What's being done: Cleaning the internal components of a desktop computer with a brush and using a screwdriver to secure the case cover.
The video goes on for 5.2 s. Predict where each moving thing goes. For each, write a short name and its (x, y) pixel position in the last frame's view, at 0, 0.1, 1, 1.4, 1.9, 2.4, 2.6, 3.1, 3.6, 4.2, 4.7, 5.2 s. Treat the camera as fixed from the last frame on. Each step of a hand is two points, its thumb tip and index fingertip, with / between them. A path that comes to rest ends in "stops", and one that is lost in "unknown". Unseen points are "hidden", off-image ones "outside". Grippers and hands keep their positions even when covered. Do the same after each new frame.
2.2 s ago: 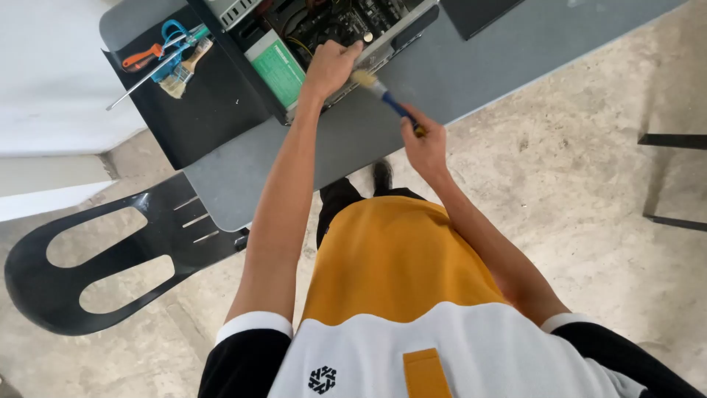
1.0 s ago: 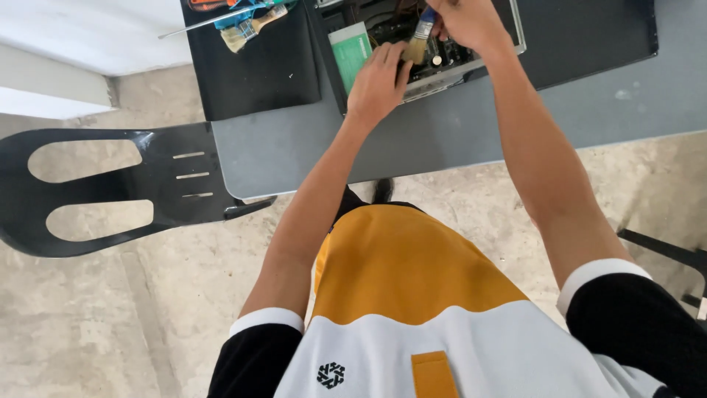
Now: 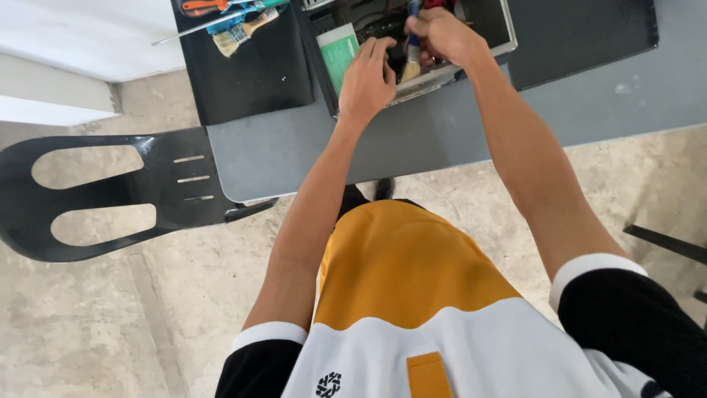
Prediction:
blue and yellow handled paintbrush: (413, 35) (410, 34) (423, 28) (415, 32) (415, 30) (397, 33) (394, 40) (388, 50) (384, 59) (507, 57) (424, 132) (433, 132)
left hand: (387, 60)/(395, 44) (384, 63)/(394, 46) (384, 64)/(394, 49) (390, 65)/(397, 55) (387, 72)/(392, 64) (377, 74)/(383, 71) (374, 74)/(381, 74) (371, 77)/(377, 77) (369, 74)/(374, 75) (393, 88)/(393, 75) (403, 102)/(384, 107) (404, 101)/(384, 105)
right hand: (408, 19)/(408, 32) (407, 35)/(408, 49) (420, 11)/(422, 23) (415, 33)/(417, 40) (413, 34)/(417, 43) (392, 35)/(389, 42) (389, 39)/(387, 55) (385, 57)/(379, 64) (382, 68)/(374, 72) (500, 54)/(504, 47) (432, 131)/(428, 134) (442, 140)/(436, 138)

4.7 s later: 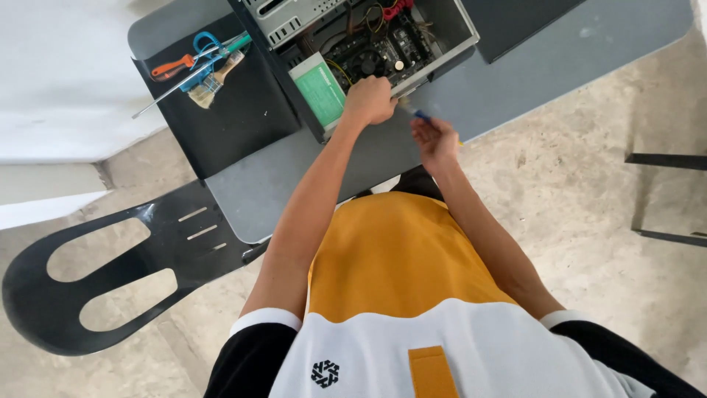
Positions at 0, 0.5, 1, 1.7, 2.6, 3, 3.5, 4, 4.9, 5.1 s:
blue and yellow handled paintbrush: (425, 119) (434, 117) (427, 118) (437, 114) (421, 116) (401, 134) (375, 159) (369, 160) (263, 133) (277, 146)
left hand: (397, 97)/(382, 108) (399, 96)/(382, 105) (399, 96)/(380, 105) (393, 96)/(378, 105) (395, 91)/(379, 100) (402, 88)/(393, 83) (376, 142)/(377, 149) (361, 148)/(366, 148) (279, 132)/(248, 126) (265, 109)/(262, 106)
right hand: (432, 117)/(430, 120) (444, 122)/(438, 123) (438, 120)/(436, 123) (447, 116)/(446, 118) (427, 117)/(429, 115) (403, 131)/(407, 133) (398, 187)/(387, 164) (455, 160)/(449, 157) (405, 157)/(402, 156) (390, 168)/(390, 170)

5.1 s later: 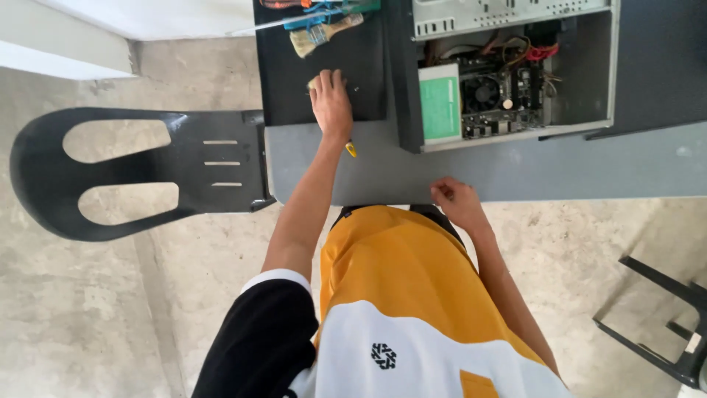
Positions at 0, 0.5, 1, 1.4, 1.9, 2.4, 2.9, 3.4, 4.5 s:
black and orange screwdriver: hidden hidden hidden hidden hidden (569, 57) (640, 101) (472, 205) (463, 195)
small orange screwdriver: (304, 2) (304, 2) outside outside (292, 6) (306, 5) stops
left hand: (341, 77)/(338, 73) (281, 26)/(284, 21) (285, 3)/outside outside (276, 8)/outside (373, 213)/(363, 193) (414, 209)/(412, 200) (473, 163)/(475, 161) (460, 142)/(467, 135)
right hand: (433, 189)/(430, 189) (445, 197)/(443, 199) (446, 193)/(440, 194) (445, 207)/(438, 210) (453, 184)/(453, 183) (582, 49)/(580, 64) (641, 99)/(628, 103) (470, 216)/(470, 202) (456, 204)/(465, 188)

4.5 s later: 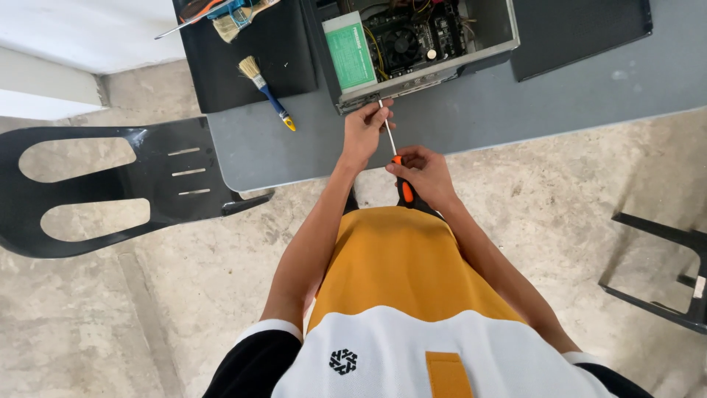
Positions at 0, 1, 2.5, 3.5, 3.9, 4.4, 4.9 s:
black and orange screwdriver: (397, 158) (393, 156) (396, 155) (392, 157) (396, 157) (401, 157) (419, 162)
left hand: (384, 107)/(391, 101) (390, 102)/(388, 102) (379, 95)/(383, 98) (390, 102)/(394, 100) (383, 97)/(388, 97) (382, 91)/(381, 97) (369, 113)/(378, 122)
right hand: (387, 165)/(396, 151) (380, 142)/(385, 135) (382, 145)/(392, 139) (382, 143)/(388, 141) (381, 150)/(390, 141) (388, 150)/(399, 143) (408, 153)/(413, 149)

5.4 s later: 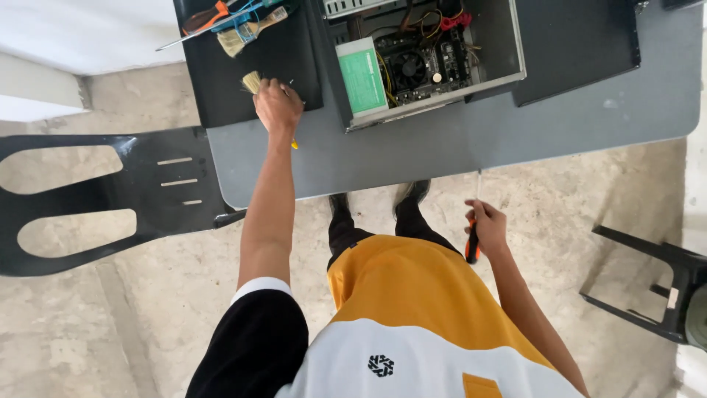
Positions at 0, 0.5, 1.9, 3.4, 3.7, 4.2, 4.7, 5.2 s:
black and orange screwdriver: (475, 218) (462, 217) (422, 190) (398, 176) (396, 175) (389, 173) (393, 168) (388, 171)
left hand: (282, 86)/(282, 88) (285, 78)/(287, 73) (375, 131)/(381, 136) (373, 113)/(379, 110) (373, 114)/(381, 112) (376, 120)/(379, 114) (389, 117)/(376, 117) (387, 118)/(381, 120)
right hand: (474, 200)/(465, 199) (458, 200)/(446, 204) (411, 183)/(408, 192) (394, 154)/(386, 169) (393, 152)/(383, 165) (383, 151)/(378, 149) (381, 151)/(385, 149) (378, 160)/(384, 157)

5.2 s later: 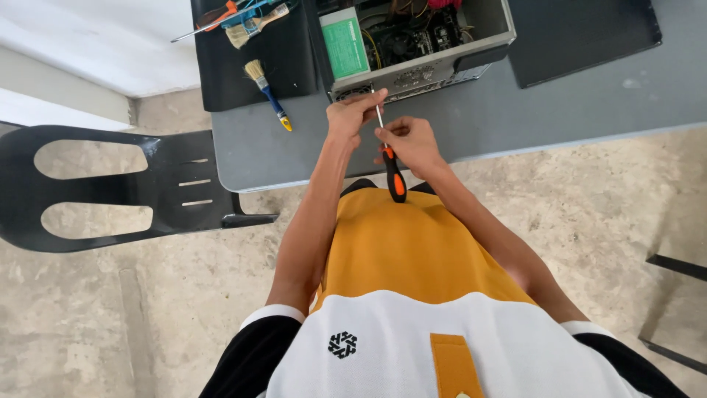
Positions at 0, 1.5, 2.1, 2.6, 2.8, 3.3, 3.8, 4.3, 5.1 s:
black and orange screwdriver: (386, 146) (433, 184) (490, 147) (489, 143) (496, 140) (498, 135) (505, 130) (508, 130) (518, 122)
left hand: (384, 90)/(380, 96) (368, 102)/(373, 104) (372, 90)/(377, 92) (365, 86)/(375, 89) (361, 94)/(371, 95) (366, 93)/(380, 93) (368, 86)/(381, 89) (385, 126)/(385, 134) (289, 54)/(291, 50)
right hand: (372, 129)/(381, 131) (435, 155)/(424, 157) (480, 121)/(470, 129) (479, 118)/(469, 127) (486, 115)/(475, 123) (487, 112)/(477, 123) (492, 108)/(485, 119) (500, 105)/(489, 115) (526, 95)/(513, 100)

